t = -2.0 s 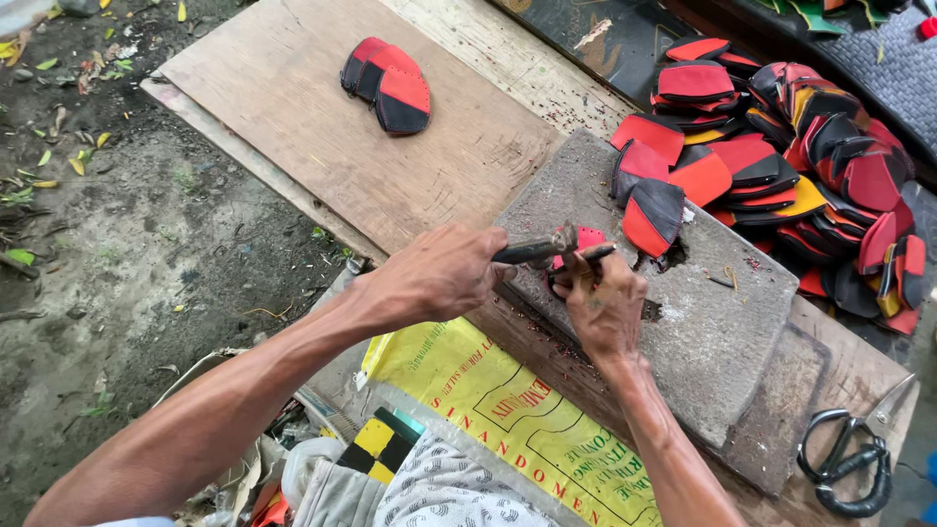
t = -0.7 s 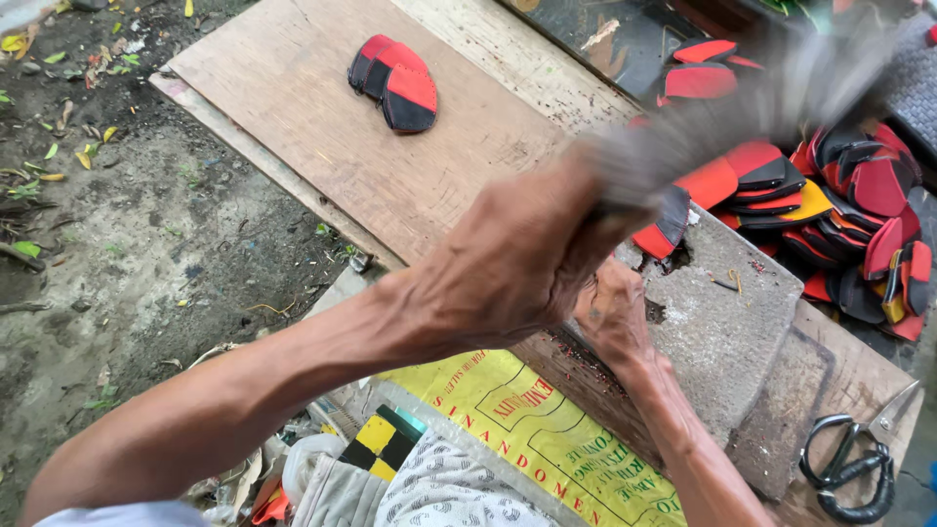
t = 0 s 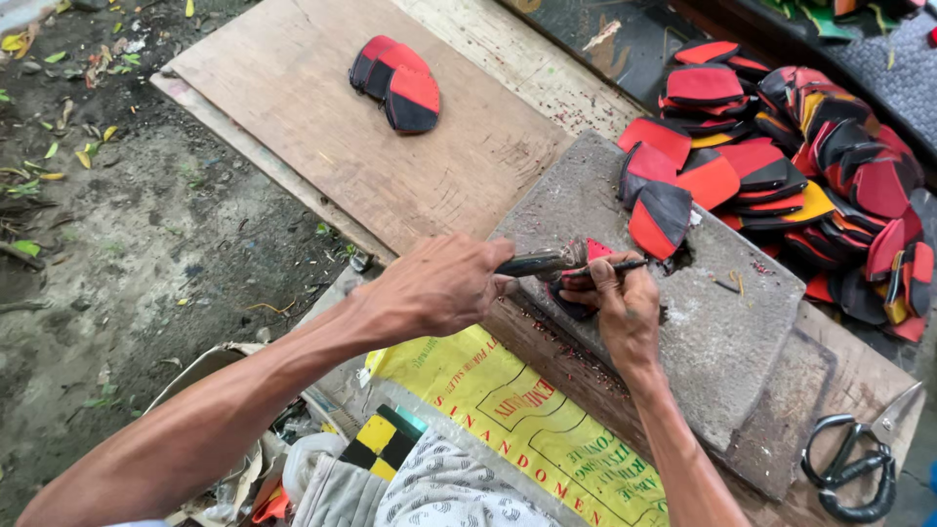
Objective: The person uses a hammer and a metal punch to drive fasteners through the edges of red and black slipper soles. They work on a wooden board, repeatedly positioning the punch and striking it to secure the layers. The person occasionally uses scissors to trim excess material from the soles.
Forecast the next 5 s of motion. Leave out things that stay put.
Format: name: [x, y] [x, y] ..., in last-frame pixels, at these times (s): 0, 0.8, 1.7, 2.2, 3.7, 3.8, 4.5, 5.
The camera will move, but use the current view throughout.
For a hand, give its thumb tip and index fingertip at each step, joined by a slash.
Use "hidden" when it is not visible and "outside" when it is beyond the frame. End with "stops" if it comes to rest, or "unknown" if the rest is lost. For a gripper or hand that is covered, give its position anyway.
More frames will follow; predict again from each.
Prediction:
claw hammer with black handle: [533, 265] [532, 226] [693, 146] [540, 258] [592, 248] [574, 277] [613, 146] [506, 260]
thin metal punch: [615, 266] [601, 270] [603, 267] [604, 266] hidden hidden [582, 284] [629, 266]
crimson and black sole piece: [589, 261] [577, 266] [614, 263] [577, 276] [611, 266] [579, 254] [587, 270] [579, 279]
left hand: [512, 284]/[493, 272] [513, 255]/[495, 249] [629, 233]/[603, 226] [523, 274]/[502, 267] [566, 286]/[538, 276] [568, 285]/[537, 275] [564, 243]/[562, 231] [492, 287]/[478, 277]
right hand: [599, 258]/[594, 264] [580, 278]/[579, 281] [582, 279]/[577, 277] [578, 268]/[579, 273] [573, 281]/[577, 280] [577, 285]/[575, 274] [573, 288]/[572, 282] [612, 258]/[607, 277]

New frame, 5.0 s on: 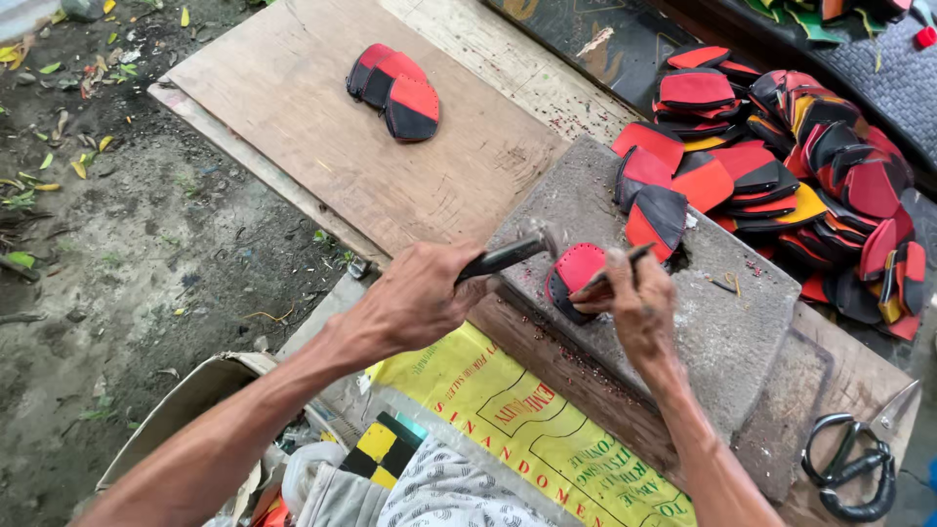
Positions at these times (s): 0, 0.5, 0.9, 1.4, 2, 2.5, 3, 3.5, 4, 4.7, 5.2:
claw hammer with black handle: [505, 258] [503, 198] stops
thin metal punch: [627, 262] [668, 312] [695, 331] [674, 339] [704, 255] [745, 266] [674, 291] [666, 289] [694, 297] [675, 293] [692, 295]
crimson and black sole piece: [577, 275] [608, 278] [606, 264] [434, 103] [395, 85] stops
orange-red and black sole piece: [656, 221] [656, 221] [656, 221] [656, 221] [664, 214] [685, 225] [614, 260] [625, 261] [654, 255] [647, 309] [659, 293]
left hand: [491, 285]/[476, 275] [586, 296]/[586, 268] [616, 321]/[620, 282] [453, 127]/[445, 113] [531, 239]/[514, 215] [517, 221]/[517, 195] [587, 267]/[586, 256] [571, 268]/[566, 277] [559, 295]/[552, 257] [606, 283]/[622, 248] [589, 304]/[601, 295]
right hand: [609, 254]/[604, 273] [669, 300]/[649, 302] [701, 321]/[682, 321] [678, 314]/[654, 319] [669, 257]/[717, 257] [695, 267]/[713, 262] [651, 289]/[651, 288] [646, 288]/[646, 285] [652, 295]/[665, 287] [659, 291]/[649, 292] [671, 275]/[660, 283]

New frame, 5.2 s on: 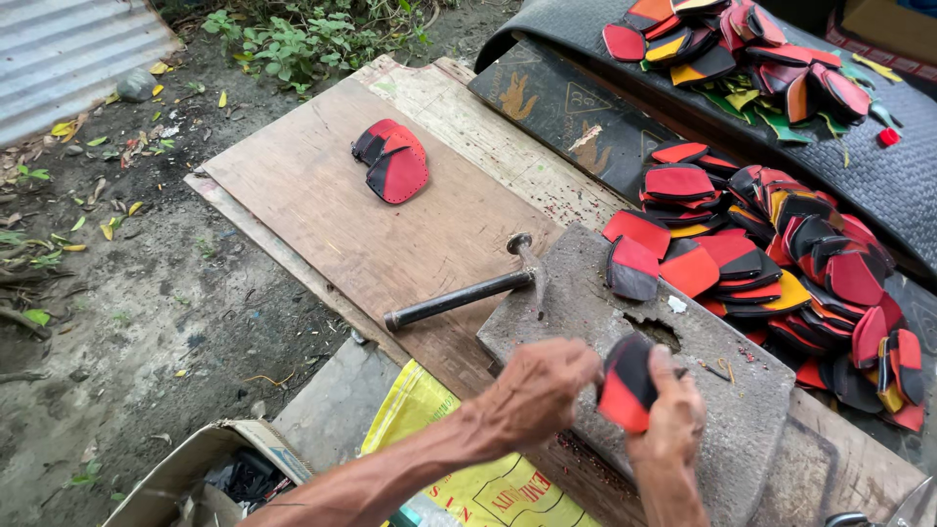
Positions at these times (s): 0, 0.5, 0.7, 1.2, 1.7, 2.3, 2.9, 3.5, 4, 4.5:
thin metal punch: [681, 373] [660, 369] [666, 371] [686, 360] [704, 368] [689, 363] [698, 365] hidden hidden hidden
orange-red and black sole piece: [630, 384] [623, 407] [618, 406] [625, 372] [637, 374] [627, 376] [632, 376] [511, 372] [628, 408] [616, 426]
black-handled scissors: [864, 521] [864, 521] [864, 521] [864, 521] [864, 521] [864, 521] [864, 521] [776, 424] outside [750, 509]
left hand: [577, 382]/[589, 374] [587, 358]/[608, 351] [561, 370]/[579, 361] [562, 373]/[584, 366] [567, 315]/[561, 335] [582, 328]/[590, 345] [565, 301]/[568, 318] [508, 358]/[513, 335] [606, 386]/[612, 358] [606, 404]/[613, 374]
right hand: [659, 353]/[650, 360] [641, 360]/[637, 369] [641, 356]/[638, 367] [656, 349]/[655, 347] [663, 355]/[671, 358] [651, 352]/[654, 350] [655, 356]/[660, 358] [777, 403]/[796, 418] outside outside/[804, 514]

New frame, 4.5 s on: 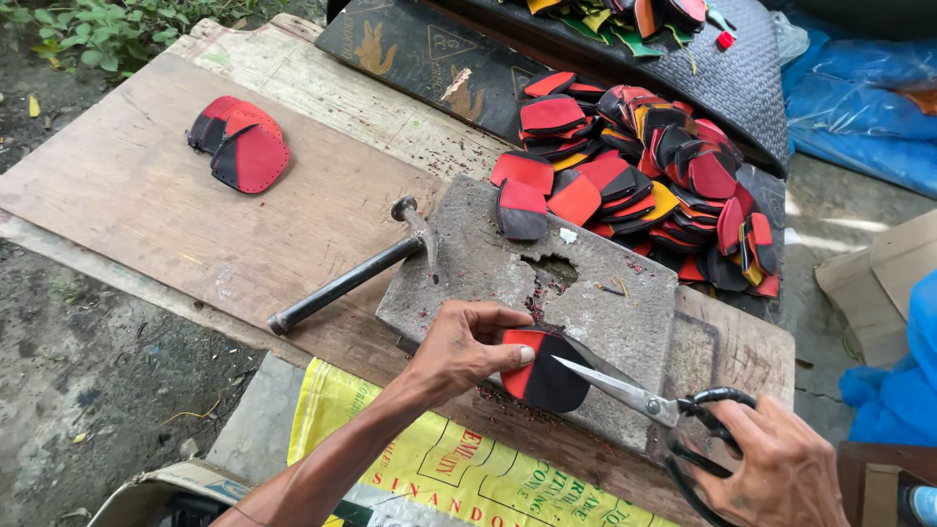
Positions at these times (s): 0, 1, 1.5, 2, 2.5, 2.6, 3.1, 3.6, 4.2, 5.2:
thin metal punch: hidden hidden hidden hidden hidden hidden hidden [768, 339] [617, 228] [560, 312]
orange-red and black sole piece: [545, 369] [549, 374] [551, 374] [555, 376] [538, 353] [523, 321] [498, 305] [494, 311] [497, 306] [501, 304]
black-handled scissors: [666, 411] [655, 398] [656, 398] [659, 397] [726, 376] [740, 377] [742, 405] [723, 405] stops
left hand: [529, 355]/[532, 324] [531, 358]/[535, 322] [533, 358]/[538, 323] [532, 354]/[541, 323] [514, 342]/[516, 311] [497, 330]/[490, 299] [475, 314]/[474, 303] [469, 322]/[476, 297] [471, 317]/[479, 295] [466, 313]/[483, 290]
right hand: [683, 458]/[707, 404] [678, 423]/[702, 392] [673, 422]/[703, 399] [675, 411]/[705, 401] [718, 414]/[743, 390] [742, 424]/[777, 413] [734, 444]/[785, 444] [748, 335]/[743, 335] [605, 223]/[608, 219] [540, 315]/[550, 305]

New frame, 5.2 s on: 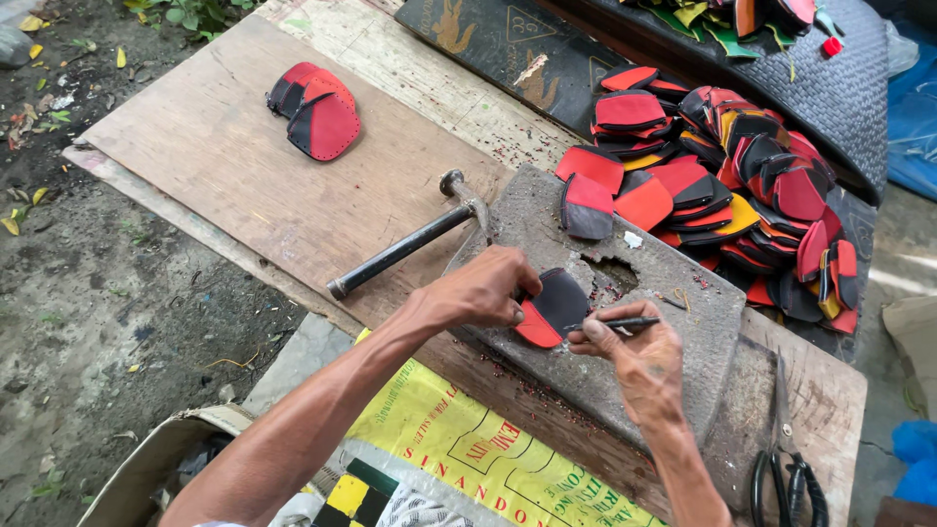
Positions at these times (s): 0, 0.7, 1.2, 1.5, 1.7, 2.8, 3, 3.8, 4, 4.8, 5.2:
claw hammer with black handle: [416, 240] [377, 260] [435, 234] [481, 298] [496, 348] [461, 306] [451, 303] [511, 345] [493, 391] [463, 345] [481, 334]
thin metal punch: [615, 324] [552, 309] [547, 314] [529, 316] [530, 313] [540, 299] [542, 311] [537, 317] [532, 327] [560, 302] [555, 315]
orange-red and black sole piece: [552, 307] [541, 299] [542, 306] [544, 306] [518, 337] [525, 323] [531, 316] [534, 324] [540, 316] [526, 319] [530, 322]
left hand: [515, 312]/[535, 291] [460, 233]/[459, 223] [442, 241]/[423, 247] [494, 289]/[469, 286] [507, 317]/[474, 308] [478, 299]/[450, 294] [469, 298]/[442, 292] [514, 333]/[488, 322] [509, 330]/[493, 307] [457, 343]/[434, 330] [454, 337]/[450, 327]
right hand: [593, 324]/[605, 316] [535, 309]/[537, 311] [530, 313]/[533, 314] [511, 318]/[521, 318] [514, 317]/[522, 312] [518, 307]/[529, 306] [528, 313]/[533, 314] [525, 325]/[527, 319] [522, 326]/[527, 326] [541, 298]/[536, 303] [536, 319]/[532, 317]

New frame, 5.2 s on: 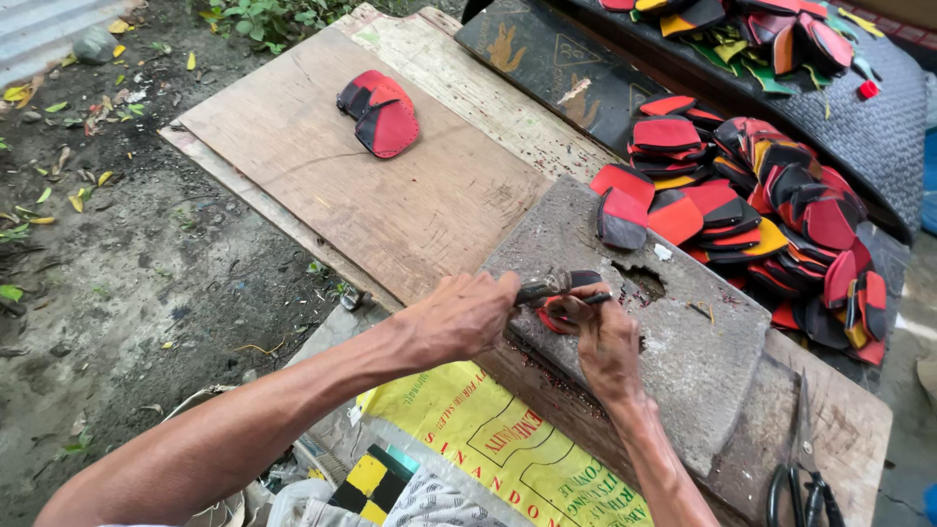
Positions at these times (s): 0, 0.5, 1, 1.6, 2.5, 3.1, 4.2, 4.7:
claw hammer with black handle: [536, 290] [526, 281] [519, 249] [566, 262] [535, 254] [589, 222] [521, 276] [511, 263]
left hand: [498, 308]/[494, 300] [509, 299]/[493, 296] [511, 272]/[489, 271] [554, 280]/[527, 269] [522, 277]/[502, 270] [574, 270]/[552, 265] [506, 296]/[484, 288] [494, 280]/[486, 272]
right hand: [574, 302]/[569, 300] [565, 295]/[562, 297] [562, 293]/[560, 292] [553, 290]/[563, 293] [567, 291]/[570, 297] [556, 297]/[567, 298] [575, 275]/[575, 291] [572, 290]/[565, 290]

